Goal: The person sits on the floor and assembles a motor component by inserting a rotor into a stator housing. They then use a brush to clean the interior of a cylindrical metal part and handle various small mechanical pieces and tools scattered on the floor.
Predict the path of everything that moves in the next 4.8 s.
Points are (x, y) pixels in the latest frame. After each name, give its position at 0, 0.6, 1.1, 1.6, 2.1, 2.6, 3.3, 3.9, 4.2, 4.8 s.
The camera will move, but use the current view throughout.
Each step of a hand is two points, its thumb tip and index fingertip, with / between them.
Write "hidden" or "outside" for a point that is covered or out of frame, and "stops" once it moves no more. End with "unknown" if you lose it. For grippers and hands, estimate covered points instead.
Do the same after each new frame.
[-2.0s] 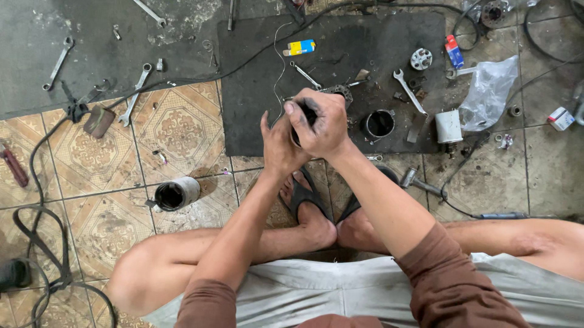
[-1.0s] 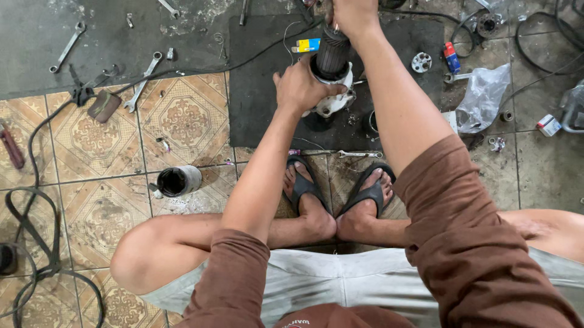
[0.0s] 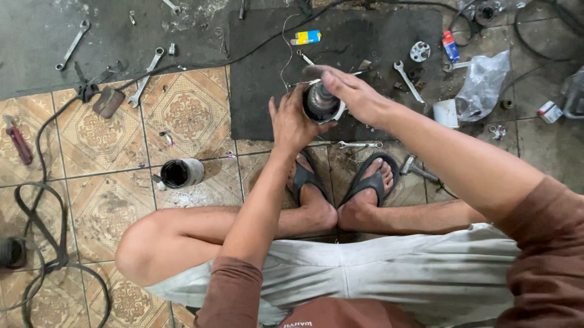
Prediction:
left hand: (334, 127)/(307, 85) (301, 144)/(282, 82) (237, 223)/(228, 180) (238, 230)/(226, 193) (209, 241)/(203, 215) (219, 221)/(204, 194) (225, 214)/(207, 184) (222, 205)/(207, 182) (221, 207)/(207, 186) (230, 174)/(221, 152)
right hand: (325, 78)/(309, 73) (446, 81)/(461, 61) unknown

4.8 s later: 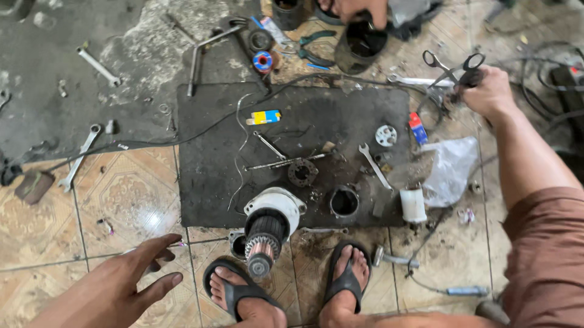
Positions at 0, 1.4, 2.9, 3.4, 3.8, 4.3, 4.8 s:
black-handled scissors: (451, 73) (478, 254) (495, 295) (480, 281) outside (479, 272) (458, 260)
round dark brush holder plate: (302, 172) (302, 172) (302, 172) (299, 171) (285, 145) (309, 171) (307, 166)
white cylindrical stator housing: hidden (130, 256) (203, 250) stops
left hand: (175, 279)/(170, 243) (154, 263)/(112, 237) (274, 147)/(277, 135) (295, 150)/(306, 141) (276, 138)/(285, 127) (292, 171)/(302, 150) (297, 163)/(304, 149)
right hand: (453, 81)/(458, 78) (492, 246)/(502, 232) (496, 297)/(503, 290) (479, 280)/(485, 257) (440, 230)/(446, 186) (450, 242)/(447, 201) (440, 241)/(430, 201)

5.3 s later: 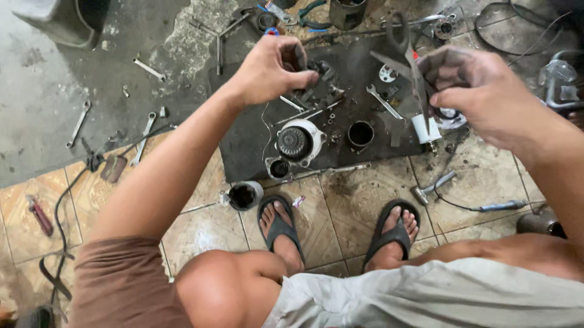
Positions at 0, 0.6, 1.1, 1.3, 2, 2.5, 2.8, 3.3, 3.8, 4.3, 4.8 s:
black-handled scissors: (412, 71) (384, 58) (405, 66) (413, 59) (385, 77) (387, 69) (395, 65) (368, 83) (387, 145) (383, 144) (378, 138)
round dark brush holder plate: (319, 84) (310, 127) (339, 101) (357, 91) (364, 131) (360, 89) (365, 99) (348, 128) (331, 137) (335, 141) (335, 145)
left hand: (313, 79)/(300, 74) (315, 76)/(297, 59) (341, 90)/(336, 64) (351, 83)/(349, 54) (360, 78)/(373, 102) (339, 69)/(345, 48) (347, 94)/(351, 52) (334, 86)/(351, 110) (322, 107)/(346, 119) (328, 114)/(349, 122) (331, 117)/(351, 120)
right hand: (432, 102)/(413, 74) (357, 80)/(363, 80) (383, 98)/(384, 94) (383, 101)/(385, 93) (371, 124)/(369, 111) (379, 82)/(372, 103) (376, 94)/(376, 95) (368, 130)/(364, 110) (390, 153)/(390, 148) (383, 150)/(384, 142) (380, 146)/(381, 134)

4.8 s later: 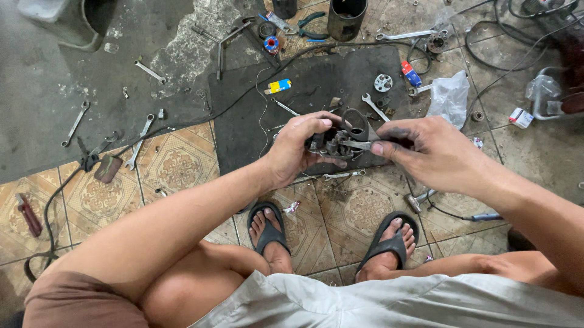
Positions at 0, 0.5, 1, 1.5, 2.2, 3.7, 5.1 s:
black-handled scissors: (372, 144) (356, 155) (354, 143) (349, 146) (351, 130) (336, 120) (320, 114)
round dark brush holder plate: (329, 144) (327, 164) (320, 130) (322, 121) (324, 113) (312, 100) (279, 88)
white cylindrical stator housing: (242, 201) (242, 201) (242, 201) (242, 201) (242, 201) (242, 201) (228, 201)
left hand: (327, 122)/(347, 126) (340, 130)/(355, 148) (308, 97)/(330, 114) (297, 93)/(323, 100) (298, 81)/(324, 89) (288, 69)/(311, 80) (261, 59)/(285, 71)
right hand: (374, 151)/(375, 140) (365, 167)/(364, 155) (358, 159)/(360, 150) (347, 159)/(353, 154) (355, 146)/(362, 130) (339, 149)/(352, 143) (235, 204)/(231, 196)

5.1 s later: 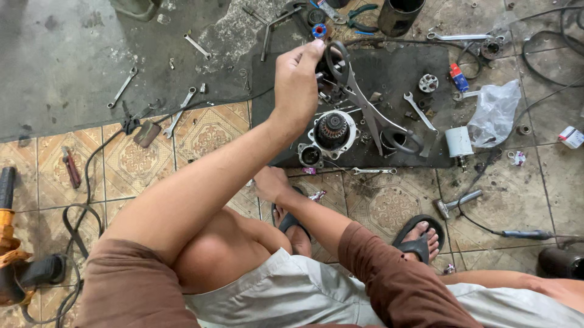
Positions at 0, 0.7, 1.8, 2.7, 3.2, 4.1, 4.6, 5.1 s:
black-handled scissors: (365, 104) (384, 177) (377, 189) (378, 185) (376, 186) (377, 183) (371, 185) (376, 181)
round dark brush holder plate: (328, 73) (369, 135) (363, 172) (364, 171) (365, 173) (368, 166) (362, 167) (369, 169)
white cylindrical stator housing: (253, 182) (357, 192) (377, 189) (375, 188) (373, 188) stops
left hand: (316, 42)/(337, 57) (370, 96)/(377, 120) (358, 148)/(360, 161) (358, 143)/(350, 160) (362, 146)/(356, 167) (366, 142)/(357, 159) (361, 145)/(353, 158) (368, 148)/(360, 159)
right hand: (259, 186)/(256, 177) (374, 205)/(370, 190) (381, 186)/(377, 174) (374, 177)/(373, 167) (373, 180)/(373, 171) (376, 175)/(376, 167) (379, 171)/(380, 170) (374, 191)/(381, 186)

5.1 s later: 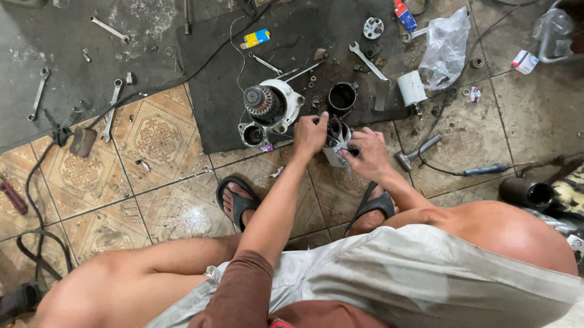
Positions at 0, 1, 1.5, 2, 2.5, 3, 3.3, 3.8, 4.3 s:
black-handled scissors: (341, 143) (359, 140) (364, 153) (377, 139) (337, 135) (344, 133) (357, 131) (349, 157) (346, 168)
round dark brush holder plate: (333, 132) (336, 135) (346, 142) (343, 157) (343, 161) (319, 149) (325, 150) (321, 151) (321, 154)
white cylindrical stator housing: (337, 150) (345, 152) (349, 155) (345, 150) (341, 146) (331, 146) stops
left hand: (327, 110)/(322, 123) (344, 147)/(332, 120) (357, 159)/(340, 125) (349, 175)/(338, 136) (345, 181)/(337, 142) (324, 166)/(317, 126) (331, 167)/(322, 133) (331, 163)/(320, 134) (330, 168)/(323, 138)
right hand: (340, 155)/(347, 148) (349, 150)/(353, 134) (344, 161)/(349, 155) (362, 146)/(356, 137) (339, 146)/(335, 135) (337, 146)/(341, 136) (357, 143)/(359, 125) (351, 164)/(349, 159) (347, 175)/(345, 169)

